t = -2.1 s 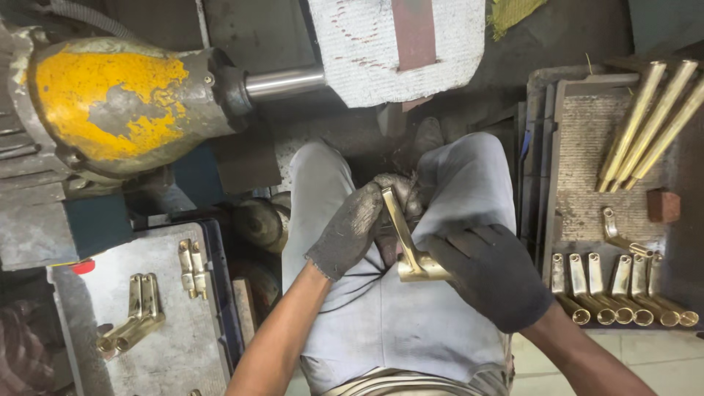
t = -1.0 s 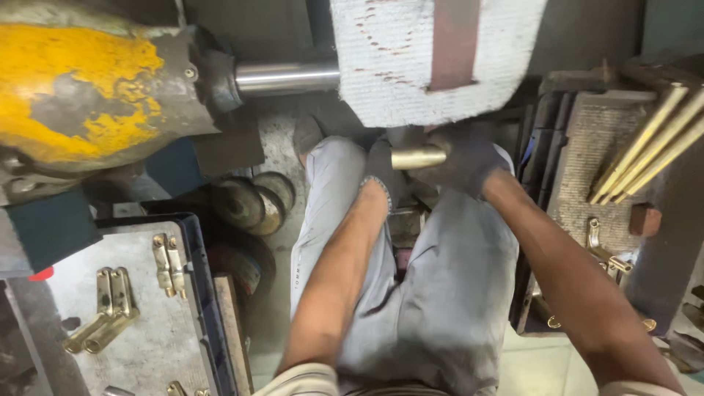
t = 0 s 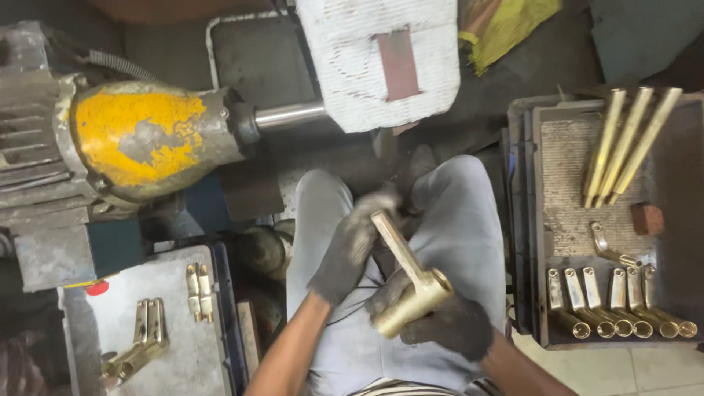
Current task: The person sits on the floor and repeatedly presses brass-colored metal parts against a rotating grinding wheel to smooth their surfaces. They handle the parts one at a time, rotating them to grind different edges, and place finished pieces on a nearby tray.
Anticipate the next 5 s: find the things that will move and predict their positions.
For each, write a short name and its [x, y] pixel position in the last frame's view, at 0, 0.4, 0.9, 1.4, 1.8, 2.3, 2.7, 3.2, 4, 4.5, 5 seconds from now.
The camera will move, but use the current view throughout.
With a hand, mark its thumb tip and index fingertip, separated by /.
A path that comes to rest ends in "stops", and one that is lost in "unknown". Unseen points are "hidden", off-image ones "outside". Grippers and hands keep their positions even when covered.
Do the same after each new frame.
brass tube part with angled flat arm: [418, 288] [377, 206] [383, 194] [386, 200] [425, 289] [387, 209] [386, 201] [407, 210] [433, 270] [414, 182] [414, 159]
left hand: [374, 227]/[389, 213] [392, 164]/[406, 172] [395, 166]/[404, 175] [388, 163]/[401, 171] [393, 222]/[413, 218] [394, 163]/[408, 172] [395, 180]/[405, 187] [352, 191]/[361, 184] [357, 276]/[366, 255] [350, 185]/[358, 201] [356, 163]/[375, 177]
right hand: [398, 339]/[382, 298] [364, 225]/[349, 221] [369, 207]/[362, 206] [367, 236]/[361, 217] [416, 349]/[393, 310] [373, 245]/[361, 240] [362, 215]/[353, 210] [409, 251]/[392, 230] [452, 326]/[424, 269] [415, 191]/[415, 174] [426, 165]/[429, 154]

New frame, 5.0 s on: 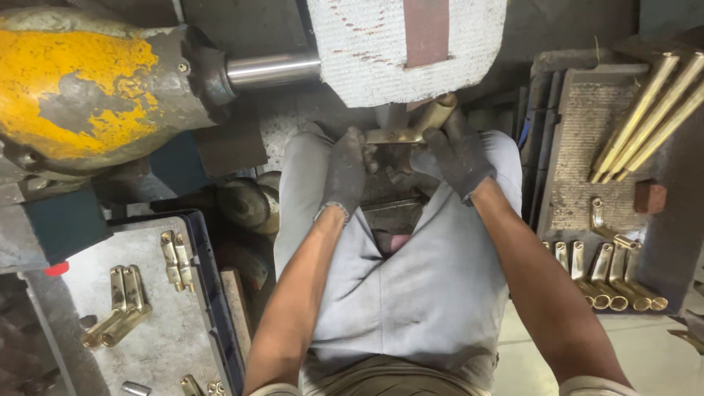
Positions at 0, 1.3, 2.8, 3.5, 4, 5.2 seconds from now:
brass tube part with angled flat arm: [420, 128] [400, 137] [443, 236] [438, 325] [429, 184] [448, 247]
left hand: [352, 129]/[373, 145] [340, 125]/[368, 147] [379, 176]/[400, 180] [384, 238]/[411, 246] [362, 166]/[373, 181] [382, 205]/[403, 196]
right hand: [434, 135]/[437, 120] [419, 128]/[423, 120] [438, 258]/[459, 224] [415, 352]/[456, 315] [444, 189]/[440, 167] [449, 272]/[466, 232]

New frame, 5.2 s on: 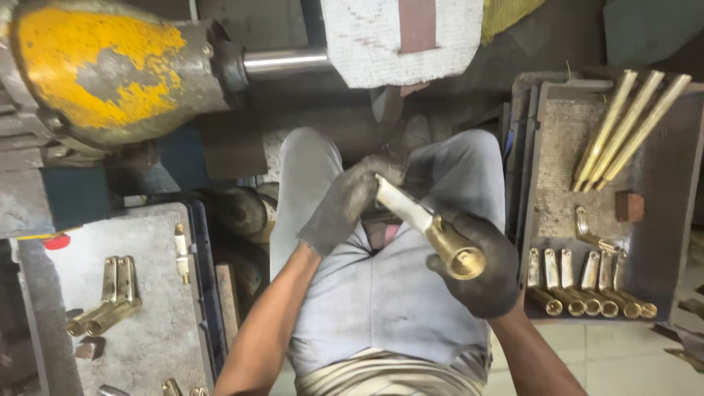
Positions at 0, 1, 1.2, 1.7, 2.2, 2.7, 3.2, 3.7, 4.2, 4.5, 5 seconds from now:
brass tube part with angled flat arm: [436, 228] [395, 139] [395, 142] [399, 143] [401, 133] [420, 245] [397, 253] [394, 262] [393, 249] [391, 253] [379, 257]
small brown polishing compound block: [553, 241] [553, 241] [553, 241] [553, 241] [553, 241] [553, 241] [565, 230] [573, 223] [579, 218] [568, 171] [389, 139]
left hand: [375, 183]/[394, 179] [347, 123]/[359, 145] [346, 124]/[359, 144] [357, 133]/[364, 142] [351, 115]/[365, 130] [415, 179]/[424, 185] [434, 308]/[423, 269] [435, 328]/[435, 268] [432, 307]/[430, 250] [426, 311]/[426, 257] [417, 315]/[414, 261]
right hand: [437, 254]/[452, 217] [397, 156]/[403, 133] [397, 161]/[405, 141] [397, 161]/[399, 149] [399, 159]/[409, 133] [395, 277]/[406, 237] [491, 242]/[502, 219] [517, 218]/[525, 198] [577, 216]/[575, 211] [588, 187]/[573, 184] [382, 142]/[378, 146]

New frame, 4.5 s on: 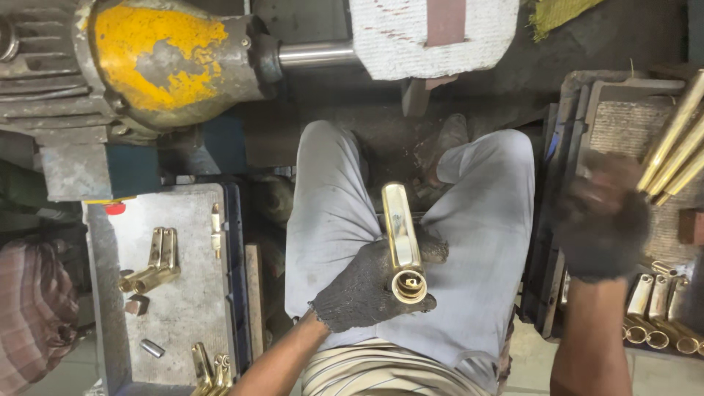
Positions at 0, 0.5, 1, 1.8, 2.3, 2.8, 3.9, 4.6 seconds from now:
brass tube part with angled flat arm: [404, 247] [392, 250] [391, 251] [442, 210] [429, 157] [427, 154] [431, 160] [422, 151]
small brown polishing compound block: [607, 176] [415, 133] [473, 167] [578, 229] stops
left hand: [434, 309]/[439, 255] [424, 311]/[427, 257] [419, 311]/[426, 261] [375, 175]/[389, 147] [408, 132]/[427, 140] [407, 132]/[422, 134] [410, 137]/[420, 140] [402, 120]/[414, 124]
right hand: [632, 196]/[614, 191] [409, 137]/[406, 142] [621, 188]/[623, 190] [417, 246]/[425, 224] [416, 182]/[428, 160] [411, 172]/[413, 141] [408, 170]/[412, 165] [400, 163]/[404, 161]

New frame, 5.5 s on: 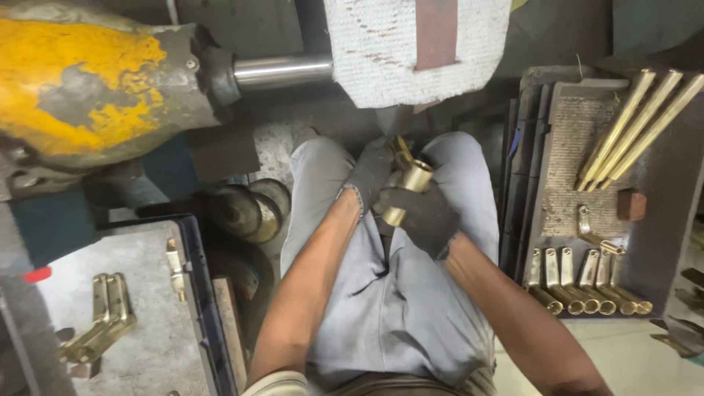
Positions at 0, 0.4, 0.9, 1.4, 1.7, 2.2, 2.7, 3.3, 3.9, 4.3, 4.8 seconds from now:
brass tube part with angled flat arm: [410, 183] [403, 179] [392, 171] [423, 255] [429, 259] [429, 266] [422, 210] [394, 151] [413, 143] [412, 144] [394, 147]
left hand: [398, 149]/[413, 145] [400, 155]/[409, 157] [375, 140]/[388, 137] [398, 228]/[422, 206] [401, 236]/[430, 213] [399, 245]/[422, 246] [363, 198]/[385, 188] [349, 144]/[364, 148] [366, 141]/[384, 148] [365, 144]/[384, 149] [353, 143]/[376, 149]
right hand: [389, 200]/[393, 189] [382, 187]/[389, 173] [376, 188]/[376, 176] [401, 305]/[400, 273] [407, 309]/[404, 272] [399, 309]/[406, 253] [422, 219]/[426, 191] [401, 165]/[401, 145] [419, 160]/[422, 150] [415, 160]/[414, 148] [403, 156]/[407, 148]

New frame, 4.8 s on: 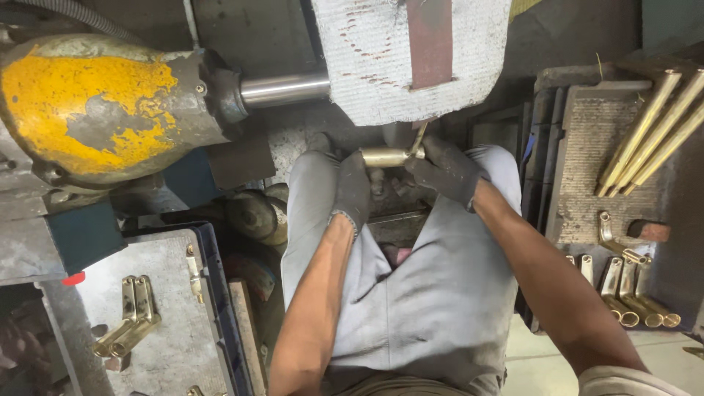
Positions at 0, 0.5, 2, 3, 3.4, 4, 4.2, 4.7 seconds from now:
brass tube part with angled flat arm: [400, 155] [423, 154] [437, 158] [430, 316] [447, 356] [457, 336] [460, 325] [462, 203]
left hand: [360, 152]/[383, 157] [384, 152]/[404, 160] [398, 150]/[416, 165] [398, 267]/[428, 252] [427, 295]/[451, 283] [435, 289]/[459, 279] [435, 286]/[458, 280] [404, 194]/[422, 194]
right hand: [410, 165]/[414, 156] [445, 147]/[437, 153] [458, 172]/[458, 156] [412, 320]/[435, 294] [420, 365]/[459, 337] [427, 339]/[440, 315] [434, 331]/[436, 311] [465, 211]/[466, 194]

